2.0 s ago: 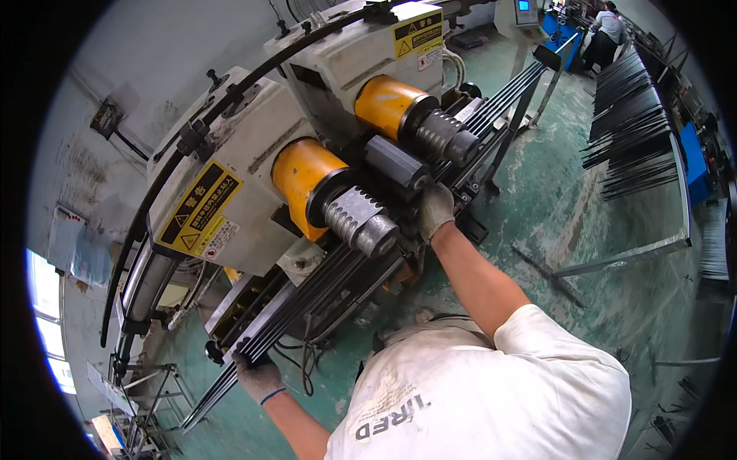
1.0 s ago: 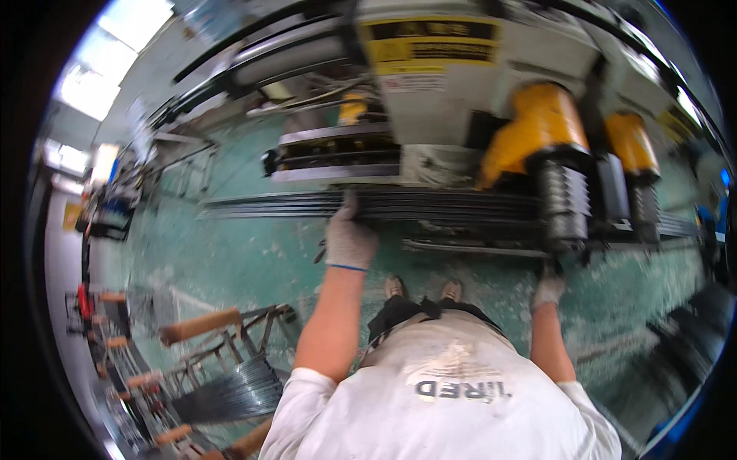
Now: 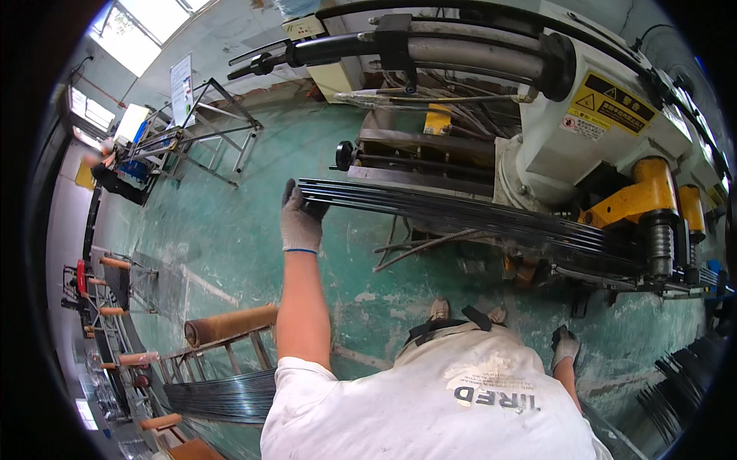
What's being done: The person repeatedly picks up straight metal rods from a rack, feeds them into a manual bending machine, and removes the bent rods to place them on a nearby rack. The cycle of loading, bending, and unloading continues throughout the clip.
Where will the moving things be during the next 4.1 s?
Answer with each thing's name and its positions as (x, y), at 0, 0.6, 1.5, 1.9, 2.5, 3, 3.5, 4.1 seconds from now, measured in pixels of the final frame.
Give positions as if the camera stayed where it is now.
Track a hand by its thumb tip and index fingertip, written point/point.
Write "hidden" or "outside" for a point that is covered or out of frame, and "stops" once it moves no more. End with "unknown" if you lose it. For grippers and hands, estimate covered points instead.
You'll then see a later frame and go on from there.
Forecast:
bundle of black metal rods: (656, 264) (658, 266) (651, 266) (654, 264) (649, 251) (674, 268) stops
left hand: (294, 189)/(295, 178) (278, 191)/(294, 183) (413, 230)/(425, 234) (428, 218)/(450, 217) (447, 179)/(459, 165) (648, 88)/(634, 73) unknown
right hand: (563, 326)/(559, 328) (559, 332)/(555, 338) (563, 333)/(565, 332) (618, 312)/(617, 307) (667, 252)/(658, 243) (673, 242)/(672, 236) stops

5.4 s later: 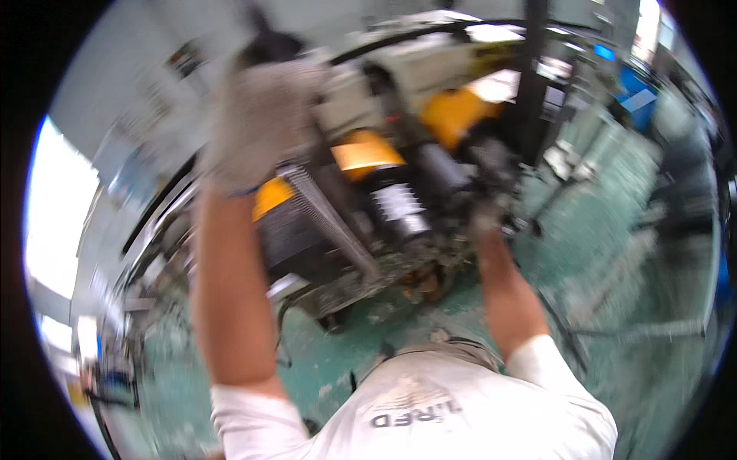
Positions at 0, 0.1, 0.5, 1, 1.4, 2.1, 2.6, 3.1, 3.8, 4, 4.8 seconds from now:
bundle of black metal rods: (455, 216) (462, 209) (479, 195) (480, 196) (479, 195) (490, 294) outside hidden hidden hidden hidden
left hand: (308, 89)/(321, 73) (340, 100)/(336, 97) (362, 102)/(358, 97) (368, 89)/(360, 82) (376, 78)/(367, 71) outside unknown
right hand: (460, 186)/(462, 179) (471, 191)/(469, 184) (482, 170)/(472, 172) (478, 174)/(470, 175) (483, 174)/(476, 172) (454, 243)/(446, 230) outside/(301, 455) unknown

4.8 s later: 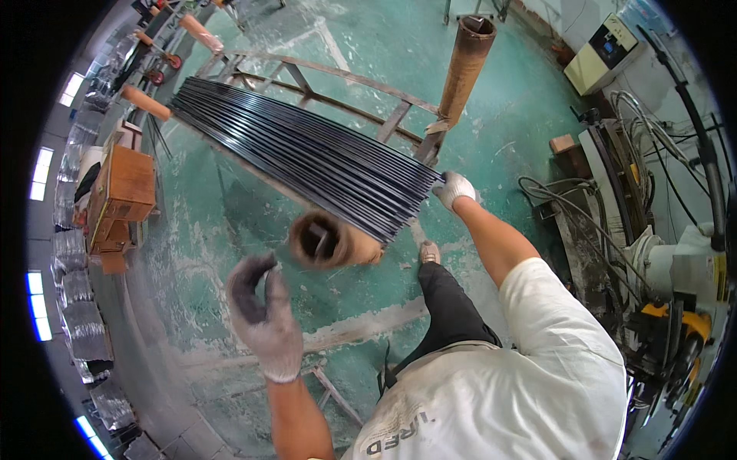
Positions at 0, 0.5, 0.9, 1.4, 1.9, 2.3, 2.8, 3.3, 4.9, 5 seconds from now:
bundle of black metal rods: hidden (324, 113) (323, 113) (336, 115) (450, 250) (517, 333) (616, 359) (656, 362) (661, 378) (662, 376)
left hand: (275, 277)/(257, 259) (290, 202)/(289, 203) (288, 210)/(287, 211) (364, 196)/(360, 176) (413, 228)/(418, 233) (466, 248)/(473, 259) (649, 300)/(647, 292) (695, 223)/(693, 228) (674, 241)/(673, 246) (675, 238)/(674, 244)
right hand: (436, 189)/(446, 178) (423, 180)/(428, 169) (428, 176)/(425, 170) (434, 181)/(447, 193) (549, 367)/(553, 364) (552, 387)/(555, 387) (602, 392)/(605, 383) (634, 400)/(636, 396) (654, 387)/(652, 378) (651, 390)/(649, 382)

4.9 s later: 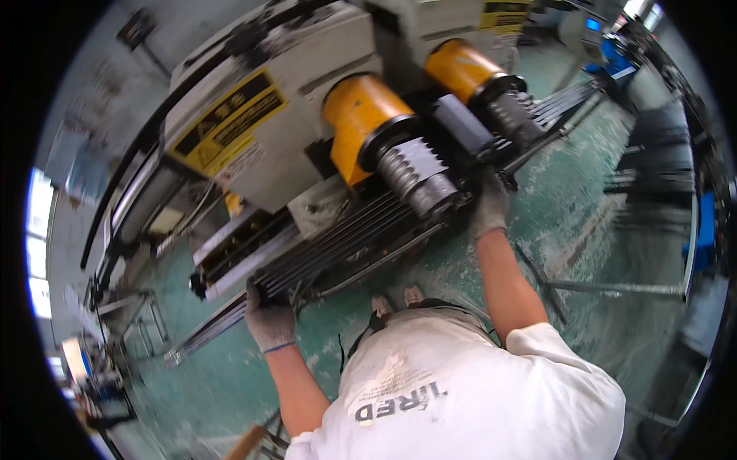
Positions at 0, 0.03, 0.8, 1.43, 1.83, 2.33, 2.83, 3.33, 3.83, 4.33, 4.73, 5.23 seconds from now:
bundle of black metal rods: (466, 178) (463, 179) (435, 177) (418, 200) (405, 201) (479, 160) (497, 175) (477, 164) (459, 159) (461, 166) (467, 167) (466, 171)
left hand: (243, 289)/(250, 276) (239, 292)/(246, 279) (206, 322)/(212, 307) (174, 359)/(170, 352) (174, 360)/(168, 350) (170, 374)/(174, 355) (297, 322)/(298, 312) (304, 322)/(305, 317) (238, 327)/(250, 312) (175, 321)/(182, 293) (112, 226)/(121, 196) outside
right hand: (485, 164)/(470, 165) (490, 172)/(477, 171) (462, 257)/(461, 260) (456, 292)/(454, 295) (449, 287)/(451, 289) (434, 285)/(439, 293) (459, 239)/(464, 244) (452, 265)/(453, 259) (483, 213)/(483, 208) (488, 136)/(476, 137) (463, 126)/(459, 121) (464, 126)/(465, 116)

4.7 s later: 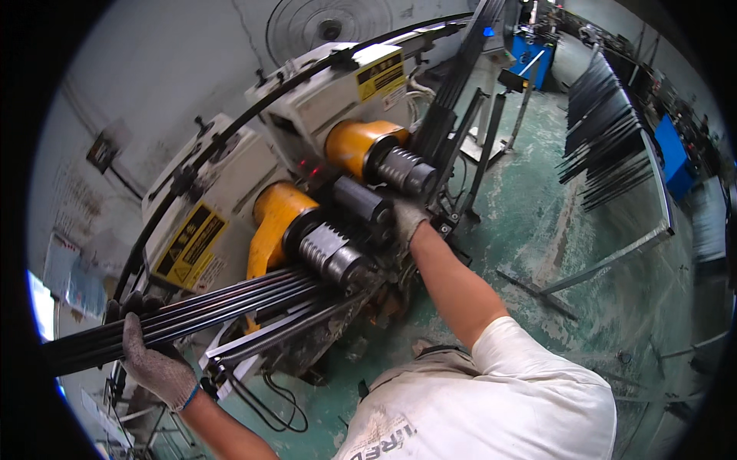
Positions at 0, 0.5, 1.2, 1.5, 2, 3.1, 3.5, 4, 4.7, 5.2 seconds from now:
bundle of black metal rods: (374, 230) (373, 234) (371, 232) (373, 227) (371, 228) (379, 235) (382, 237) (381, 233) (434, 430) outside
left hand: (127, 318)/(129, 299) (197, 150)/(186, 139) (223, 132)/(210, 115) (222, 131)/(212, 120) (225, 137)/(214, 121) (213, 189)/(217, 168) (206, 216)/(212, 198) (228, 198)/(238, 181) outside unknown
right hand: (380, 192)/(378, 188) (380, 191)/(381, 182) (377, 193)/(379, 184) (378, 191)/(379, 183) (379, 193)/(378, 184) (388, 210)/(380, 203) (387, 208)/(381, 204) (390, 206)/(389, 198) (392, 329)/(382, 316) outside

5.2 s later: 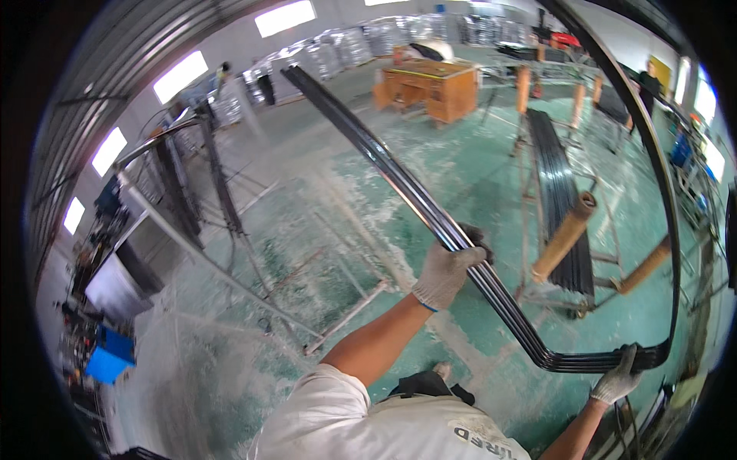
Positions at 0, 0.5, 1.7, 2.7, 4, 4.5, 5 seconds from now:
bundle of black metal rods: (605, 361) (382, 130) hidden hidden hidden hidden hidden
bundle of black metal rods: hidden hidden hidden (585, 214) (567, 310) (574, 401) outside
left hand: (480, 251)/(478, 235) (242, 184)/(244, 178) (436, 172)/(436, 174) (580, 193)/(578, 193) (579, 276)/(579, 285) (616, 328)/(615, 332) (664, 425)/(660, 432)
right hand: (635, 348)/(634, 346) (412, 91)/(418, 86) (548, 301)/(556, 304) (585, 287)/(587, 289) outside outside outside

